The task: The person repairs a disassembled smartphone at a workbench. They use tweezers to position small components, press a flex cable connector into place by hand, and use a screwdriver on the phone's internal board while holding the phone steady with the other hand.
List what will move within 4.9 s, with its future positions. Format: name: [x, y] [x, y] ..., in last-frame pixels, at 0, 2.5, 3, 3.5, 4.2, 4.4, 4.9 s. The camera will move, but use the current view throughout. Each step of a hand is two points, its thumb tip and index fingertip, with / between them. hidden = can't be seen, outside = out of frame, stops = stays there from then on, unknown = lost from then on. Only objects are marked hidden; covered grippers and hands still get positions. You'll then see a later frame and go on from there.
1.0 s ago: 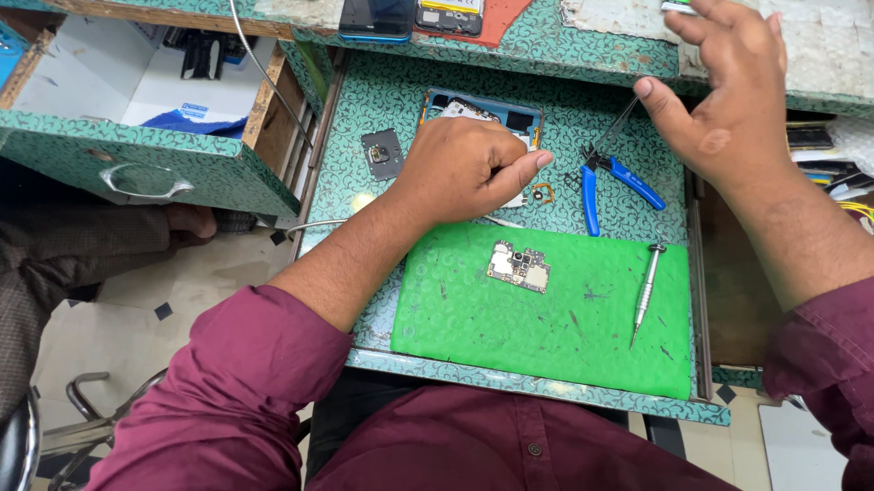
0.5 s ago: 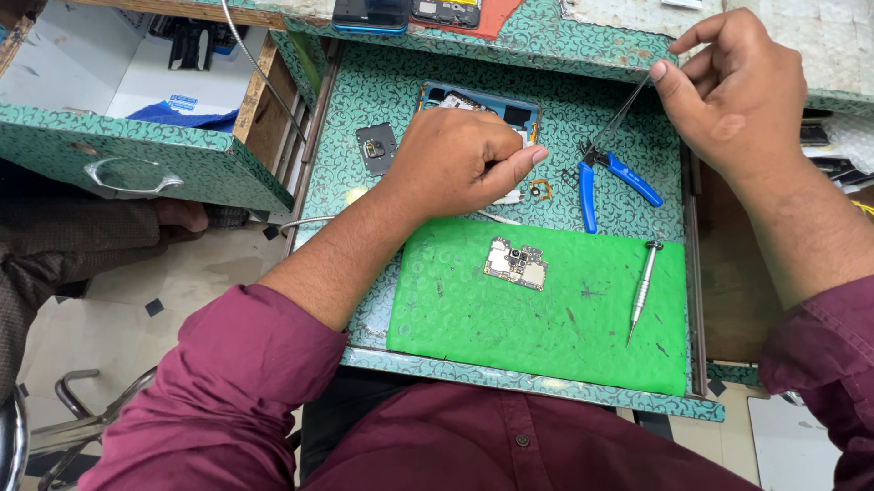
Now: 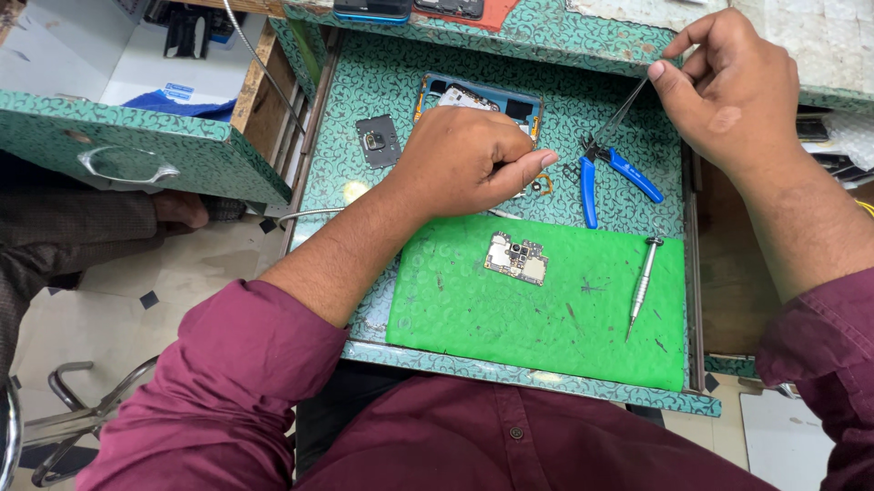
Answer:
small black camera bracket: [571, 172] [571, 172] [571, 172] [571, 172] [559, 186] stops
left hand: [566, 152]/[517, 173] [535, 199]/[524, 191] [543, 196]/[529, 190] [535, 181]/[530, 174] stops

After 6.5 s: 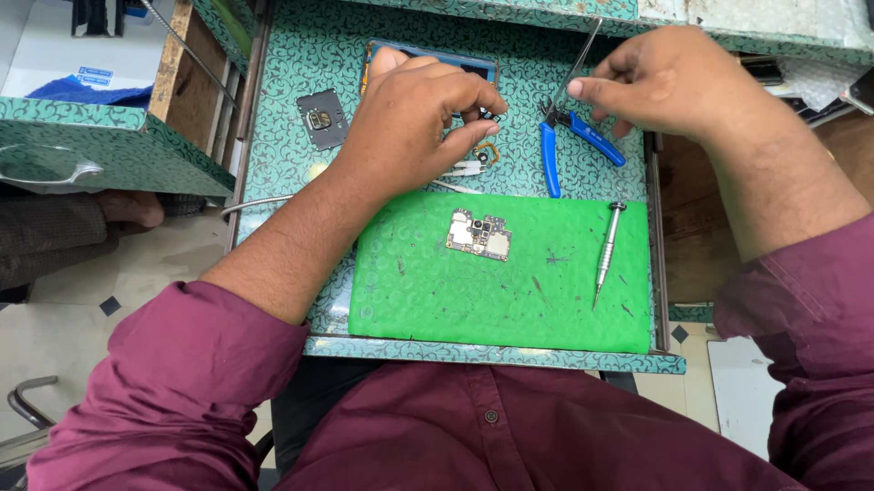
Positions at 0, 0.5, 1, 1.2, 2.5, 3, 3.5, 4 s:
metal tweezers: [576, 65] [574, 67] [569, 57] [563, 55] [582, 69] [582, 68] [578, 67] [596, 68]
small black camera bracket: [485, 115] [484, 112] [490, 107] [497, 106] [503, 104] [503, 108] [502, 103] [500, 89]
left hand: [495, 132]/[493, 111] [485, 126]/[490, 112] [486, 126]/[497, 94] [490, 124]/[499, 88] [495, 127]/[503, 89] [496, 127]/[509, 92] [496, 125]/[505, 86] [497, 105]/[508, 59]
right hand: [531, 85]/[561, 96] [505, 58]/[522, 72] [511, 7]/[523, 27] [511, 19]/[521, 16] [514, 68]/[535, 53] [513, 77]/[520, 77] [521, 64]/[530, 71] [544, 61]/[548, 56]

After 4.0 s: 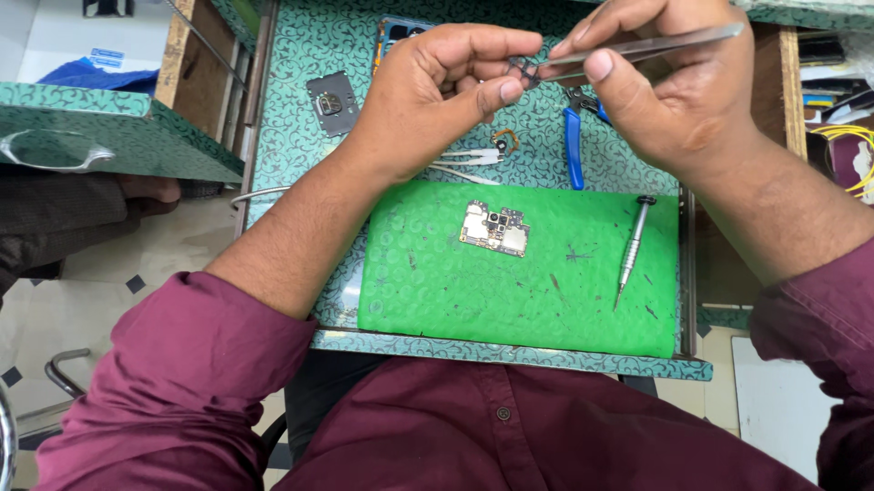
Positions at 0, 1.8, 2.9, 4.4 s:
metal tweezers: [639, 49] [527, 198] [587, 68] [558, 139]
phone motherboard: [494, 229] [494, 228] [516, 94] [460, 20]
small black camera bracket: [523, 70] [492, 132] stops
left hand: [519, 88]/[533, 37] [476, 100]/[473, 85] [496, 89]/[504, 54] [447, 21]/outside
right hand: [574, 39]/[578, 33] [521, 258]/[517, 195] [531, 107]/[534, 64] [543, 158]/[548, 147]

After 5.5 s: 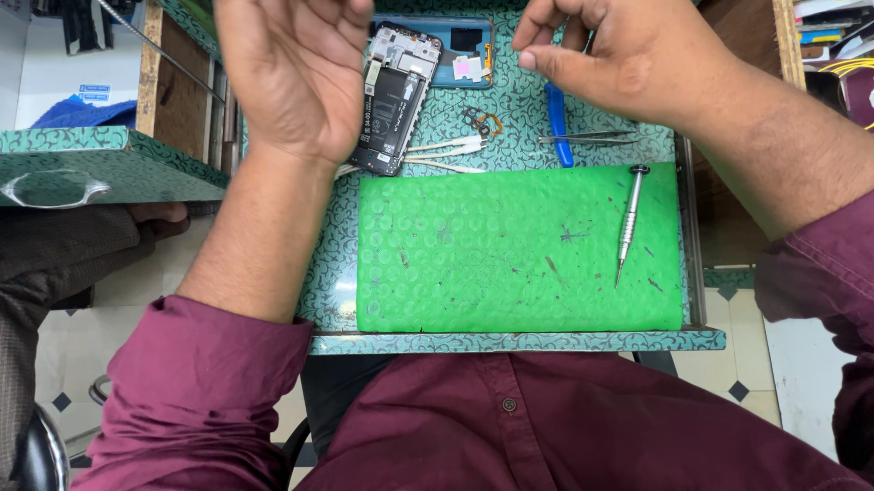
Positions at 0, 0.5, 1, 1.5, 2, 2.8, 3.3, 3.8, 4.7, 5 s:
small metal shield cover: [468, 68] [468, 68] [468, 68] [467, 71] [483, 49] [515, 4] [499, 16] [489, 35] stops
left hand: outside outside/[270, 12] outside [400, 1]/outside [408, 10]/outside [443, 44]/outside [450, 56]/outside [458, 66]/outside stops

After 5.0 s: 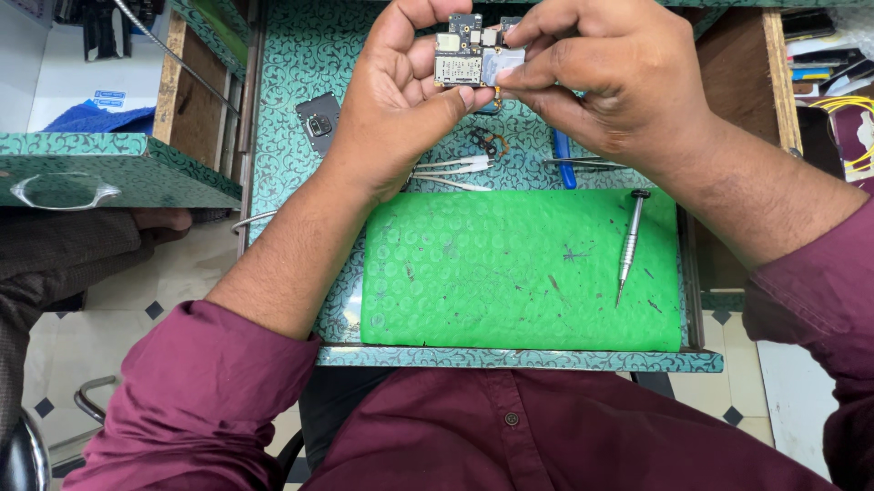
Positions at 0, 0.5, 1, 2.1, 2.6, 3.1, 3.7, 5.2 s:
phone motherboard: [478, 52] [478, 56] [458, 86] [468, 93] [468, 96] [472, 93] [484, 98] [492, 99]
small metal shield cover: [503, 65] [504, 66] [486, 94] [494, 102] [495, 97] [487, 83] [497, 81] [501, 81]
left hand: [471, 91]/[459, 8] [471, 84]/[459, 13] [468, 80]/[449, 18] [476, 95]/[469, 38] [486, 94]/[478, 81] [476, 68]/[474, 56] [482, 83]/[479, 61] [489, 95]/[476, 67]
right hand: [518, 95]/[519, 79] [519, 94]/[524, 83] [496, 122]/[497, 112] [516, 105]/[519, 87] [510, 111]/[514, 96] [510, 101]/[499, 74] [510, 91]/[511, 75] [511, 101]/[507, 70]

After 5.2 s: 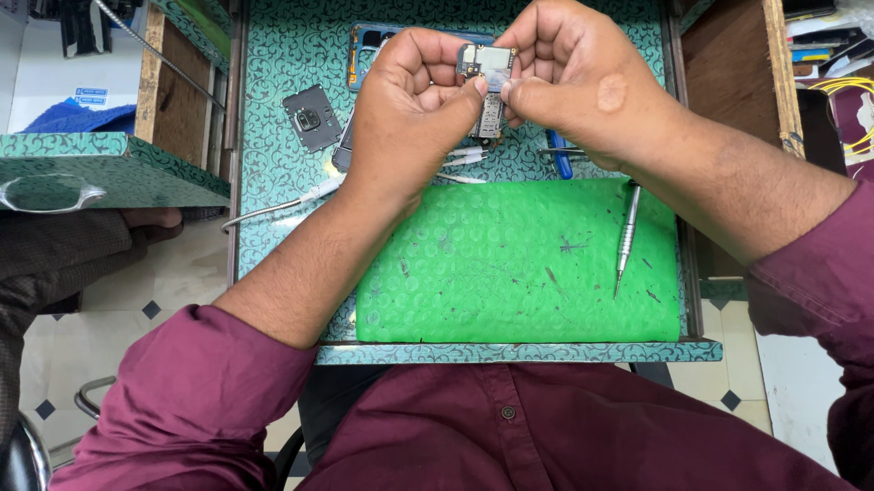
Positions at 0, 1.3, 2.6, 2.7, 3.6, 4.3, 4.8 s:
phone motherboard: [485, 87] [479, 71] [497, 112] [498, 110] [528, 33] [561, 6] [578, 4]
small metal shield cover: [494, 68] hidden [495, 96] [495, 94] [535, 10] hidden hidden
phone frame with battery: [347, 143] [347, 143] [347, 143] [347, 143] [402, 101] [438, 72] [477, 107]
left hand: [482, 84]/[468, 54] [480, 87]/[459, 70] [475, 89]/[464, 76] [458, 80]/[460, 58] [422, 131]/[364, 51] [446, 121]/outside [450, 59]/[473, 46]
right hand: [505, 89]/[500, 56] [509, 81]/[526, 69] [531, 126]/[480, 79] [531, 116]/[480, 73] [567, 34]/[503, 14] [604, 0]/outside outside

